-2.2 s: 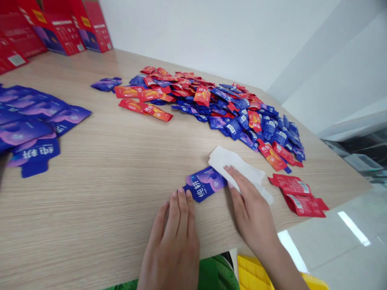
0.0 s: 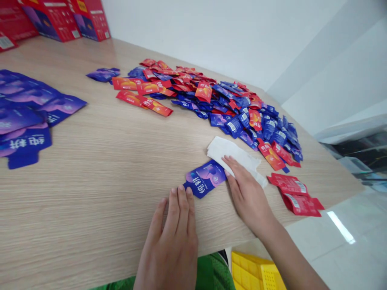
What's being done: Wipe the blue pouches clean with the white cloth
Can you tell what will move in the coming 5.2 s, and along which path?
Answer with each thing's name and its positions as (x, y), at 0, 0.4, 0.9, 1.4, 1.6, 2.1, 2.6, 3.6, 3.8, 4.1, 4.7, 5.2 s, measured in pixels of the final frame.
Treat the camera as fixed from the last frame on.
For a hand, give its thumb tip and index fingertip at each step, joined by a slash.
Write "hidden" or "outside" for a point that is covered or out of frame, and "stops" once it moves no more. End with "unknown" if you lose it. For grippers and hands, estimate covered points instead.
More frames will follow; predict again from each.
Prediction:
white cloth: (236, 160) (231, 160) (236, 159) (234, 163) (236, 161) (232, 158) (190, 174) (194, 176) (194, 176) (232, 173) (243, 174) (232, 170)
blue pouch: (204, 179) (205, 179) (205, 178) (203, 180) (204, 179) (184, 175) (184, 200) (193, 186) (194, 183) (197, 179) stops
left hand: (188, 233)/(190, 196) (190, 232)/(190, 196) (189, 232)/(191, 196) (189, 218)/(190, 187) (194, 194)/(195, 174) (168, 169)/(173, 175) (168, 239)/(175, 206) (188, 233)/(185, 199) (189, 231)/(187, 197) (188, 222)/(185, 187) stops
right hand: (224, 178)/(216, 160) (222, 181)/(213, 160) (224, 178)/(218, 159) (225, 174)/(219, 159) (230, 173)/(222, 159) (233, 172)/(226, 159) (191, 199)/(176, 177) (189, 203)/(175, 180) (190, 203)/(175, 181) (221, 189)/(216, 170) (227, 184)/(225, 167) (220, 186)/(215, 167)

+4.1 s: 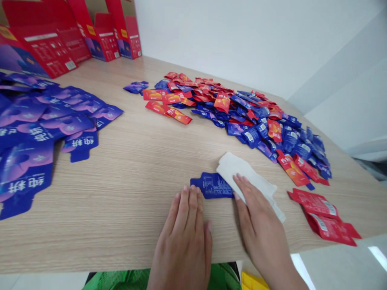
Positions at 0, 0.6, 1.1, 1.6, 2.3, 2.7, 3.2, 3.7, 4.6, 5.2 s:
white cloth: (249, 183) (261, 185) (249, 180) (235, 178) (248, 177) (255, 176) (257, 175) (260, 177) (250, 171) (241, 173)
right hand: (237, 197)/(233, 178) (244, 194)/(241, 176) (236, 195)/(231, 175) (226, 196)/(220, 176) (232, 191)/(227, 172) (239, 189)/(234, 171) (242, 189)/(237, 172) (245, 188)/(240, 171) (236, 187)/(230, 170) (234, 192)/(226, 172)

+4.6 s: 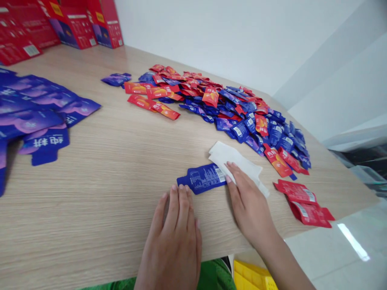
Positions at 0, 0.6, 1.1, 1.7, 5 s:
white cloth: (238, 166) (229, 168) (217, 171) (242, 166) (236, 176)
left hand: (192, 225)/(191, 192) (193, 225)/(192, 192) (193, 225)/(191, 194) (196, 196)/(192, 172) unknown
right hand: (225, 182)/(219, 166) (223, 188)/(215, 168) (220, 193)/(208, 172) (236, 177)/(229, 165) (235, 131)/(239, 128)

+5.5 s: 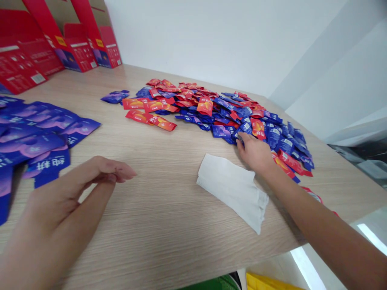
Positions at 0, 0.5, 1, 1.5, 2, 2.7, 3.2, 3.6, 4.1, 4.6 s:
white cloth: (233, 189) (233, 189) (233, 189) (230, 184) (243, 183) (235, 180) (207, 185) (206, 183) (215, 187) (210, 181)
blue pouch: (238, 138) (228, 157) (201, 205) (184, 203) (199, 198) (198, 195) (189, 204) (190, 201) (191, 197) (190, 195)

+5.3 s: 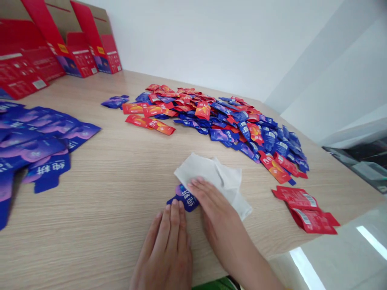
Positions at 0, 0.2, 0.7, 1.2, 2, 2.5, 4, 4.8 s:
white cloth: (213, 184) (238, 180) (229, 179) (232, 177) (235, 175) (232, 178) (194, 191) (233, 181)
left hand: (184, 244)/(183, 210) (186, 243)/(184, 210) (185, 245)/(184, 212) (183, 247)/(183, 213) (185, 247)/(184, 211) (185, 247)/(184, 211) (187, 253)/(184, 213) (173, 240)/(182, 206)
right hand: (207, 206)/(186, 186) (226, 193)/(214, 173) (219, 195)/(205, 176) (223, 194)/(211, 173) (221, 194)/(207, 175) (221, 192)/(209, 174) (204, 217)/(177, 197) (226, 194)/(217, 177)

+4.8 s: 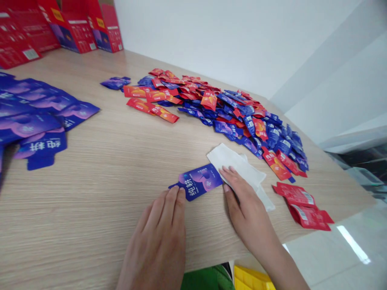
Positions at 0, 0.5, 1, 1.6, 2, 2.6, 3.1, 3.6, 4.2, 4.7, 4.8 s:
white cloth: (240, 172) (242, 177) (242, 177) (237, 172) (237, 168) (181, 180) (223, 170) (198, 174) (184, 177) (189, 179) (202, 172)
blue pouch: (198, 182) (200, 181) (199, 182) (199, 173) (194, 190) (191, 187) (189, 185) (175, 190) (182, 191) (186, 192) (187, 192)
left hand: (174, 227)/(184, 195) (183, 200)/(184, 180) (187, 195)/(187, 182) (181, 186)/(183, 188) (173, 185)/(174, 169) (179, 253)/(181, 215) (172, 245)/(177, 207) (178, 246)/(185, 204) (180, 240)/(184, 204) stops

